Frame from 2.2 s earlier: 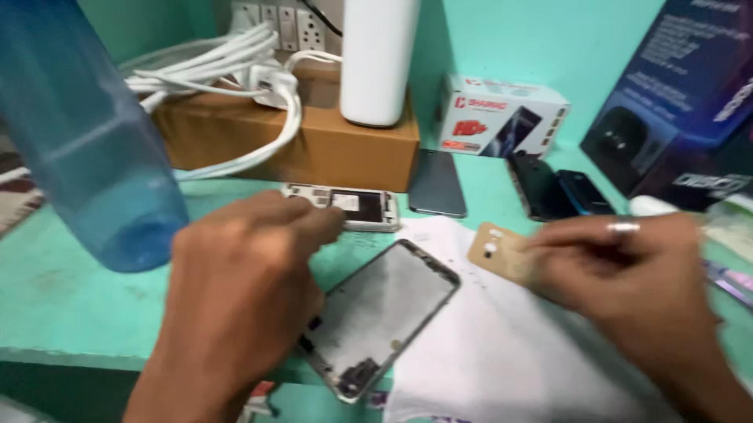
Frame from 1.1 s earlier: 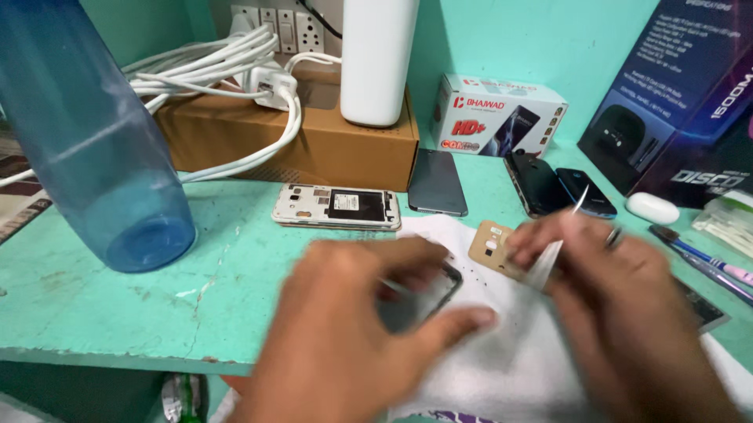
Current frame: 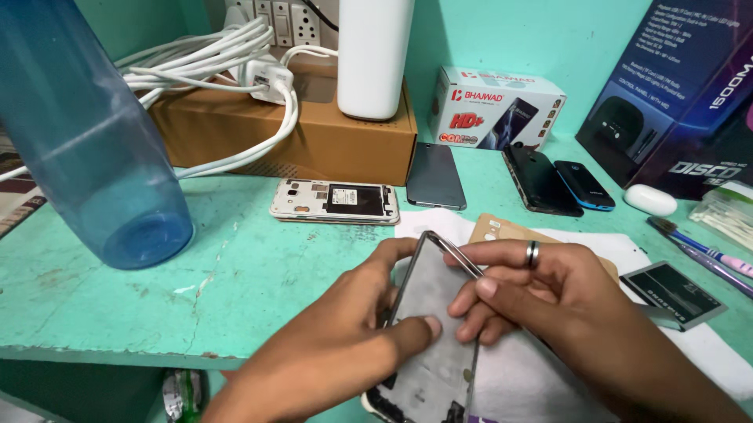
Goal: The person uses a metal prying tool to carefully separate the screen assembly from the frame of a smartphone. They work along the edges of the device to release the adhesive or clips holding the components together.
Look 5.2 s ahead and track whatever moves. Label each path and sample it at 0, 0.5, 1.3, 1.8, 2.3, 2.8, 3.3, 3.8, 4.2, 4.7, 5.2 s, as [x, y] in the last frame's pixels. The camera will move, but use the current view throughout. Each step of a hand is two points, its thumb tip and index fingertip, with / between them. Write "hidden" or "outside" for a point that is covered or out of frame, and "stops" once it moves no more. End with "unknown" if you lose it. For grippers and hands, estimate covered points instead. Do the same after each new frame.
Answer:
smartphone frame with grey inner plate: [426, 335] [400, 333] [400, 333] [398, 334] [404, 327] [403, 326] [401, 331] [408, 333] [427, 344] [417, 334] [421, 326]
metal tweezers prying tool: [473, 270] [483, 277] hidden hidden hidden hidden [485, 284] [480, 284] [487, 267] [570, 305] [639, 260]
white cloth: [518, 364] [518, 364] [518, 364] [518, 364] [518, 364] [518, 364] [518, 364] [518, 364] [518, 364] [524, 325] [556, 333]
left hand: [433, 329]/[409, 247] [400, 311]/[382, 246] [417, 345]/[382, 267] [427, 332]/[375, 239] [414, 341]/[379, 258] [417, 335]/[380, 249] [419, 332]/[380, 249] [422, 334]/[381, 250] [448, 357]/[418, 257] [423, 352]/[420, 273] [442, 336]/[402, 234]
right hand: [487, 281]/[461, 263] [482, 277]/[490, 283] [496, 306]/[476, 294] [485, 306]/[495, 310] [494, 303]/[467, 291] [483, 290]/[464, 282] [511, 302]/[507, 303] [502, 301]/[486, 288] [481, 275]/[470, 261] [569, 319]/[561, 297] [623, 267]/[611, 263]

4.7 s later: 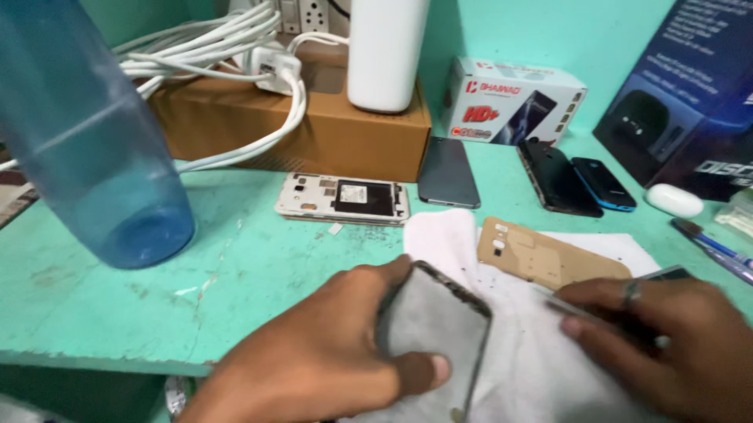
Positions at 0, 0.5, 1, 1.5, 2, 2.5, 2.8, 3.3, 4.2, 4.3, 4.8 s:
smartphone frame with grey inner plate: [426, 350] [429, 342] [409, 328] [414, 331] [455, 343] [472, 350] [458, 359] [470, 358] [466, 362] [457, 360] [455, 363]
metal tweezers prying tool: [582, 314] [655, 266] [665, 258] [590, 294] [526, 281] [535, 252] [527, 286] [521, 276] [569, 320] [565, 318] [531, 301]
white cloth: [535, 335] [569, 344] [564, 334] [589, 359] stops
left hand: [433, 371]/[428, 282] [454, 355]/[409, 239] [435, 336]/[396, 227] [425, 313]/[401, 214] [457, 325]/[449, 237] [475, 269]/[510, 243] [470, 292]/[506, 264] [488, 289]/[514, 261] [477, 277]/[456, 252] [455, 287]/[426, 261] [463, 285]/[445, 260]
right hand: [581, 328]/[573, 304] [638, 274]/[625, 269] [643, 262]/[638, 263] [565, 304]/[562, 281] [526, 299]/[510, 270] [541, 284]/[529, 267] [543, 305]/[523, 271] [566, 312]/[536, 278] [569, 332]/[559, 294] [561, 328]/[546, 286] [549, 326]/[528, 287]

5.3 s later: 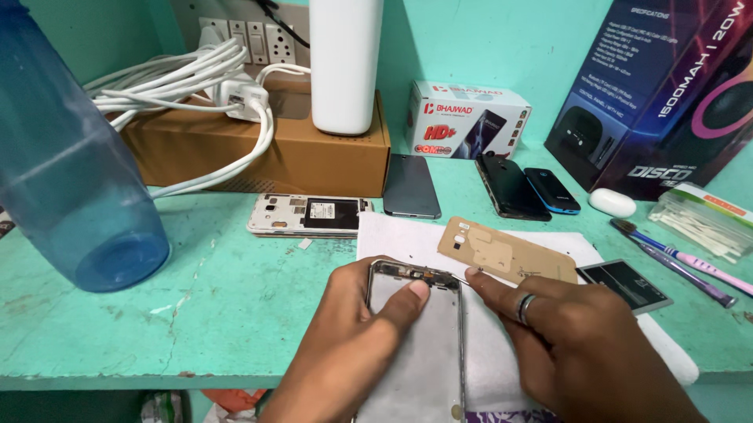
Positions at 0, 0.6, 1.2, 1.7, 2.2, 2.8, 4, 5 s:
smartphone frame with grey inner plate: [418, 358] [411, 362] [405, 360] [404, 369] [405, 373] [396, 376] [397, 376] [399, 383]
metal tweezers prying tool: [466, 283] [479, 294] [508, 281] [495, 297] [530, 282] [497, 310] [539, 303] [499, 325]
left hand: [418, 291]/[389, 264] [424, 293]/[406, 260] [426, 294]/[414, 269] [431, 310]/[425, 260] [431, 312]/[425, 286] [436, 322]/[430, 279] [437, 326]/[427, 289] [440, 327]/[435, 283]
right hand: [516, 326]/[476, 281] [489, 307]/[473, 292] [539, 307]/[501, 270] [532, 314]/[503, 291] [540, 311]/[503, 291] [539, 299]/[497, 293] [552, 330]/[491, 276] [562, 325]/[490, 301]

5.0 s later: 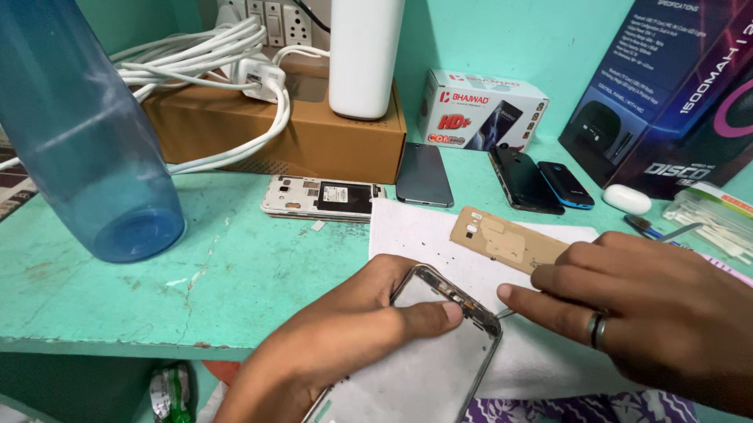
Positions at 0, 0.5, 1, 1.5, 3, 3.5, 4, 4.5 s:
smartphone frame with grey inner plate: [412, 364] [403, 366] [403, 370] [403, 373] [378, 317] [379, 313] [386, 300] [388, 302]
metal tweezers prying tool: [512, 313] [509, 319] [515, 318] [517, 321] [503, 296] [489, 306] [489, 309] [487, 316]
left hand: [456, 310]/[449, 269] [450, 317]/[441, 278] [451, 324]/[443, 285] [455, 323]/[453, 282] [442, 330]/[451, 297] [429, 333]/[414, 261] [390, 356]/[417, 265] [384, 352]/[410, 287]
right hand: [576, 315]/[505, 288] [560, 341]/[507, 292] [587, 319]/[526, 304] [545, 324]/[539, 312] [543, 309]/[515, 290] [523, 320]/[505, 304] [512, 322]/[495, 302] [533, 324]/[501, 311]

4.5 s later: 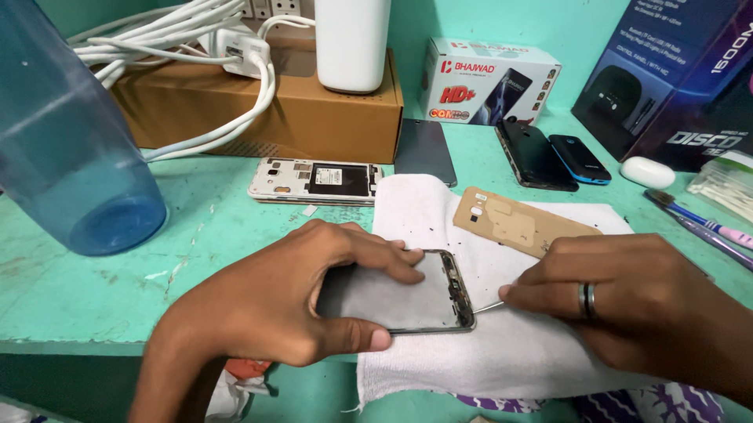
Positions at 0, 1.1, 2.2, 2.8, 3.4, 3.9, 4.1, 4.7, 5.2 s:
metal tweezers prying tool: [494, 305] [492, 307] [501, 309] [502, 314] [500, 314] [523, 313] [493, 313] [497, 312] [502, 311]
left hand: [378, 350]/[407, 276] [372, 357]/[408, 290] [370, 355]/[405, 292] [372, 358]/[408, 292] [372, 355]/[407, 290] stops
right hand: [546, 314]/[509, 300] [519, 312]/[502, 295] [534, 322]/[512, 307] [531, 327]/[515, 309] [537, 326]/[511, 306] [531, 332]/[514, 319] [531, 325]/[507, 304] [517, 318]/[507, 315] [509, 302]/[538, 326]

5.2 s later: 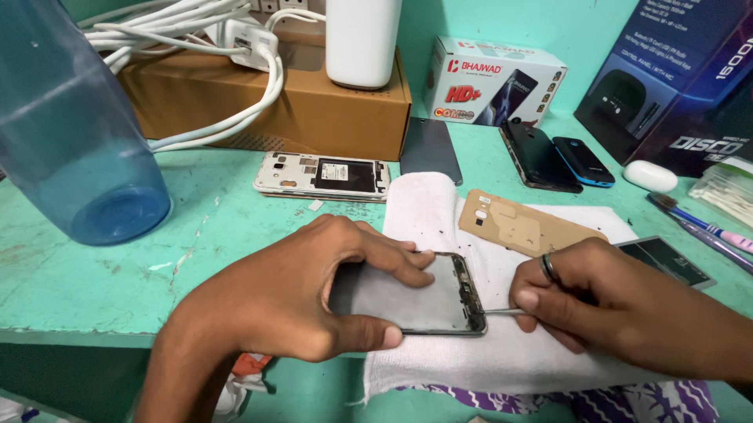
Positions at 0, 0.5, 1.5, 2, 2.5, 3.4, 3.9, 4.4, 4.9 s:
smartphone frame with grey inner plate: [391, 295] [389, 295] [390, 294] [392, 295] [391, 295] [390, 299] [306, 267] stops
metal tweezers prying tool: [509, 311] [541, 312] [500, 309] [507, 305] [512, 304] [530, 298] [521, 327] [517, 325] [513, 330]
left hand: [390, 346]/[418, 283] [388, 345]/[417, 281] [388, 347]/[419, 285] [387, 347]/[418, 286] [387, 346]/[418, 286] [385, 351]/[422, 289] [480, 359]/[509, 299] [483, 334]/[485, 312] [470, 339]/[460, 322]
right hand: [517, 303]/[545, 326] [518, 328]/[530, 306] [515, 314]/[518, 315] [521, 312]/[520, 304] [528, 318]/[525, 301] [539, 319]/[511, 288] [543, 353]/[528, 321] [553, 352]/[533, 326] [542, 355]/[531, 342]

